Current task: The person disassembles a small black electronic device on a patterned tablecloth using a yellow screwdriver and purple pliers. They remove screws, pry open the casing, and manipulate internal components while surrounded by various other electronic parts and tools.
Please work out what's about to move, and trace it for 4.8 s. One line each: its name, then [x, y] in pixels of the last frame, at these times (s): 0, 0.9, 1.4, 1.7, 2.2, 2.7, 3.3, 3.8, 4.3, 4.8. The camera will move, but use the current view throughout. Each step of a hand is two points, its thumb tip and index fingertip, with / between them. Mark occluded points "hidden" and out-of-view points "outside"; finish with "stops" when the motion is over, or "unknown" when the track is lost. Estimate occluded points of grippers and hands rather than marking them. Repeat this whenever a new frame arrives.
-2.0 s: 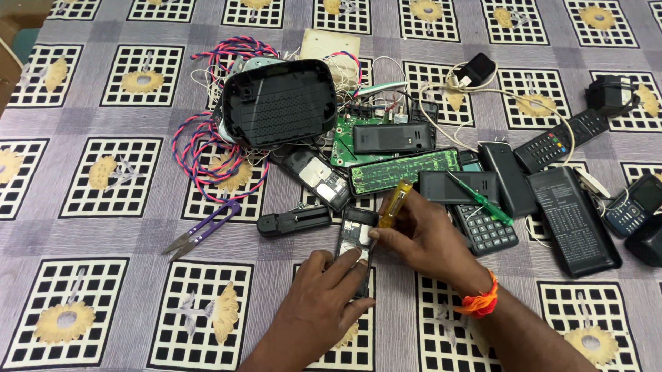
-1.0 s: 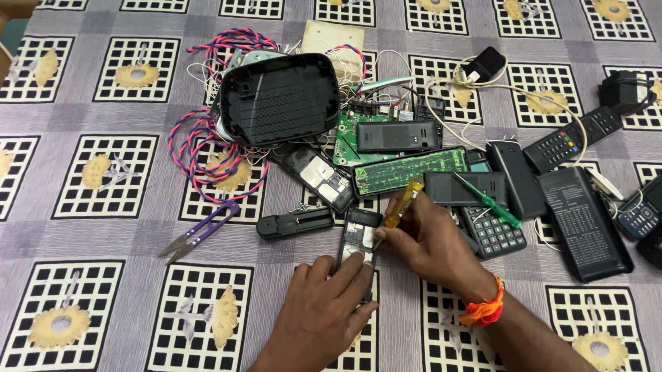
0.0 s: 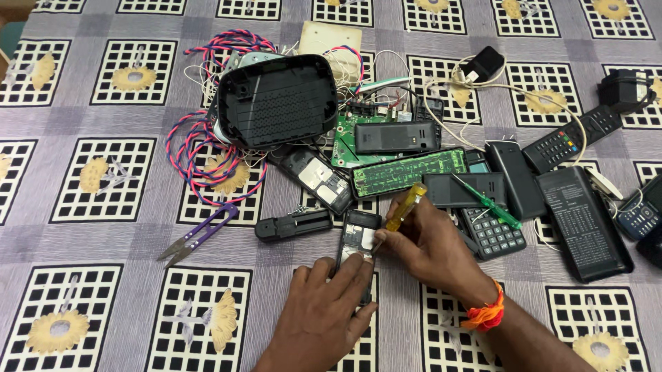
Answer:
small black phone with open back and white label: [355, 253] [357, 252] [353, 247] [346, 244] stops
yellow screwdriver: [400, 214] [399, 225] [406, 215] [397, 224] [396, 219] [385, 232] [396, 213] [394, 215] [383, 230] [388, 218]
left hand: [373, 311]/[365, 264] [373, 310]/[365, 262] [359, 315]/[362, 262] [338, 309]/[350, 259] [334, 300]/[349, 261] stops
right hand: [383, 236]/[394, 214] [379, 238]/[392, 219] [388, 234]/[397, 217] [379, 243]/[385, 227] [375, 238]/[384, 221] [365, 247]/[378, 228] [378, 231]/[385, 218] [370, 236]/[382, 219] [364, 246]/[376, 228] [369, 238]/[382, 221]

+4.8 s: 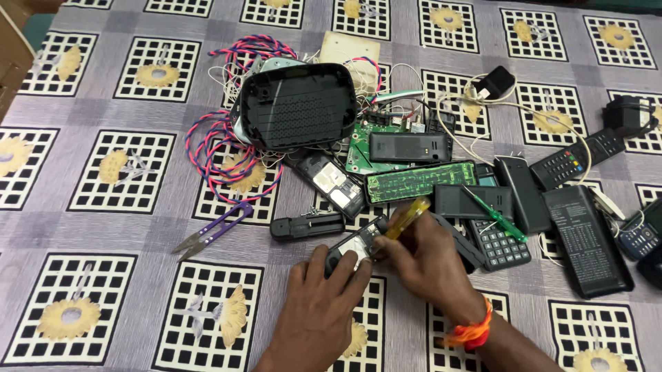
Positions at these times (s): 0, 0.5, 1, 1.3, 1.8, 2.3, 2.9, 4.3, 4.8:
yellow screwdriver: [402, 222] [405, 219] [381, 263] [407, 218] [405, 218] [396, 231] [400, 216] [405, 211] [392, 232]
right hand: [383, 240]/[395, 225] [382, 235]/[394, 224] [369, 261]/[375, 248] [385, 237]/[396, 223] [381, 235]/[393, 222] [376, 244]/[389, 226] [378, 233]/[390, 221] [380, 227]/[391, 216] [369, 239]/[385, 225]

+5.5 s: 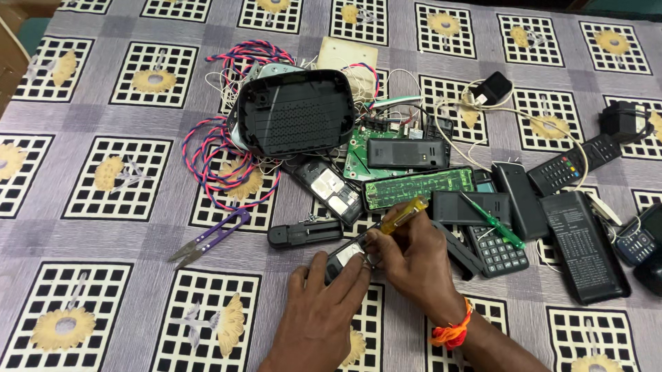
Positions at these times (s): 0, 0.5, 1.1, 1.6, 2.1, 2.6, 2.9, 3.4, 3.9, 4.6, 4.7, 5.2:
small black phone with open back and white label: [358, 253] [357, 253] [357, 253] [358, 250] [360, 251] [363, 253] [364, 253] [364, 259] [364, 260] [365, 261] [366, 266] [369, 274]
yellow screwdriver: [398, 220] [399, 217] [361, 262] [413, 211] [431, 213] [423, 219] [433, 215] [422, 231] [426, 234] [440, 222] [444, 219] [426, 219]
left hand: [342, 310]/[360, 270] [341, 312]/[360, 270] [338, 313]/[357, 274] [339, 308]/[359, 268] [340, 310]/[365, 264] [351, 294]/[350, 257] [342, 285]/[349, 257] [327, 283]/[352, 257] [329, 288]/[356, 259] [323, 294]/[358, 271] [324, 291]/[355, 273] [333, 290]/[348, 275]
right hand: [376, 233]/[389, 219] [375, 233]/[387, 218] [358, 261]/[357, 246] [391, 224]/[400, 207] [410, 225]/[419, 209] [401, 232]/[414, 216] [411, 225]/[425, 209] [396, 246]/[407, 229] [405, 240]/[404, 232] [417, 223]/[419, 216] [424, 219]/[425, 212] [405, 229]/[417, 203]

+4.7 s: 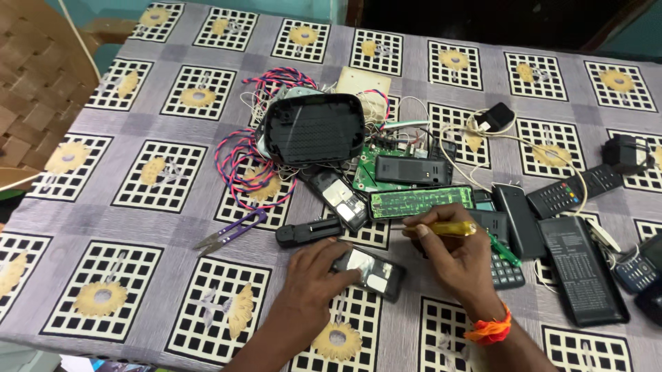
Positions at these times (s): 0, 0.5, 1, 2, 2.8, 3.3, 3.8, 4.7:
yellow screwdriver: [442, 228] [425, 228] [387, 230] [387, 233] [406, 229] stops
purple snip pliers: [232, 231] [232, 231] [232, 231] [326, 248] [339, 252] [342, 250] [339, 254] [359, 260]
left hand: [325, 289]/[354, 274] [333, 287]/[347, 274] [238, 232]/[225, 209] [325, 244]/[345, 216] [352, 251]/[355, 239] [355, 253]/[357, 240] [352, 254]/[352, 240] [366, 264]/[366, 244]
right hand: [423, 227]/[424, 221] [404, 236]/[417, 213] [385, 243]/[397, 232] [389, 242]/[395, 231] [397, 234]/[409, 223] [397, 235]/[410, 224] [396, 236]/[408, 225] [401, 232]/[412, 225]

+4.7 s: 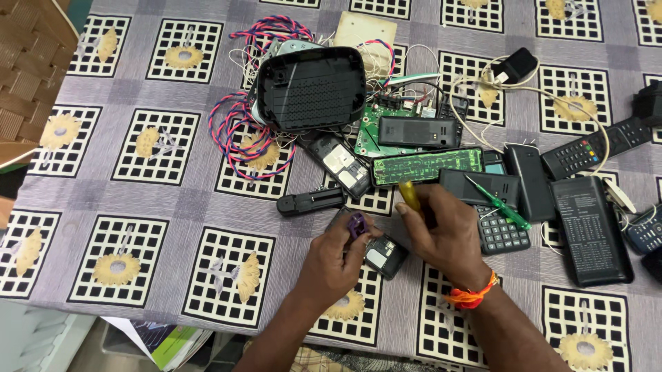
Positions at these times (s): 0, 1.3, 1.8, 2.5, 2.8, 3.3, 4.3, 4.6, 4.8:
yellow screwdriver: [412, 200] [388, 210] [386, 202] [385, 201] [385, 201] [398, 201] hidden hidden hidden
purple snip pliers: [359, 229] [328, 224] [333, 224] [340, 221] [345, 220] [353, 233] hidden hidden hidden
left hand: [365, 236]/[365, 216] [338, 224]/[338, 213] [344, 231]/[344, 217] [352, 226]/[352, 209] [354, 224]/[356, 210] [362, 235]/[363, 227] [362, 252]/[365, 237] [359, 250]/[363, 239] [362, 255]/[363, 240]
right hand: [402, 203]/[413, 197] [392, 218]/[394, 203] [391, 213]/[392, 198] [391, 213]/[391, 196] [392, 214]/[391, 198] [400, 212]/[400, 191] [244, 247]/[248, 172] [246, 257]/[232, 148] [249, 240]/[248, 156]

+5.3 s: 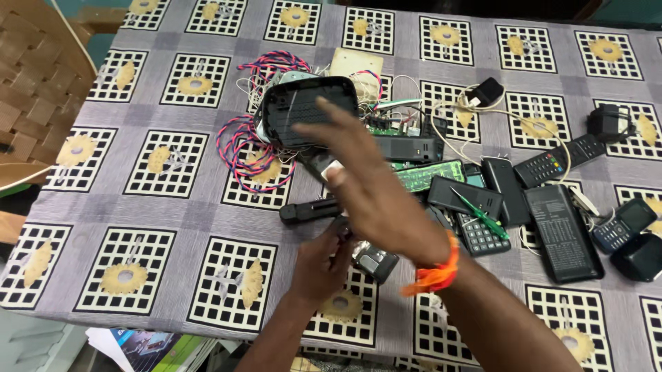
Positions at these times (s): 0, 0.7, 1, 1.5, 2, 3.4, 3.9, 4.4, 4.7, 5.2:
small black phone with open back and white label: [366, 254] [366, 254] [366, 254] [365, 246] [360, 239] stops
purple snip pliers: [344, 234] [349, 224] [389, 201] [388, 209] [382, 213] [416, 193] [424, 190] [420, 230] [405, 275] [396, 277]
left hand: [353, 241]/[354, 229] [356, 231]/[353, 228] [343, 233]/[349, 220] [347, 271]/[356, 251] [342, 278]/[353, 247] [342, 278]/[350, 241] [343, 281]/[350, 249] stops
right hand: [328, 177]/[306, 135] [360, 243]/[358, 231] [386, 222]/[384, 212] [380, 229]/[385, 216] [371, 232]/[378, 213] [405, 206]/[411, 223] [418, 194]/[424, 188] [388, 238]/[409, 229] [379, 271]/[394, 260] [371, 265]/[387, 260]

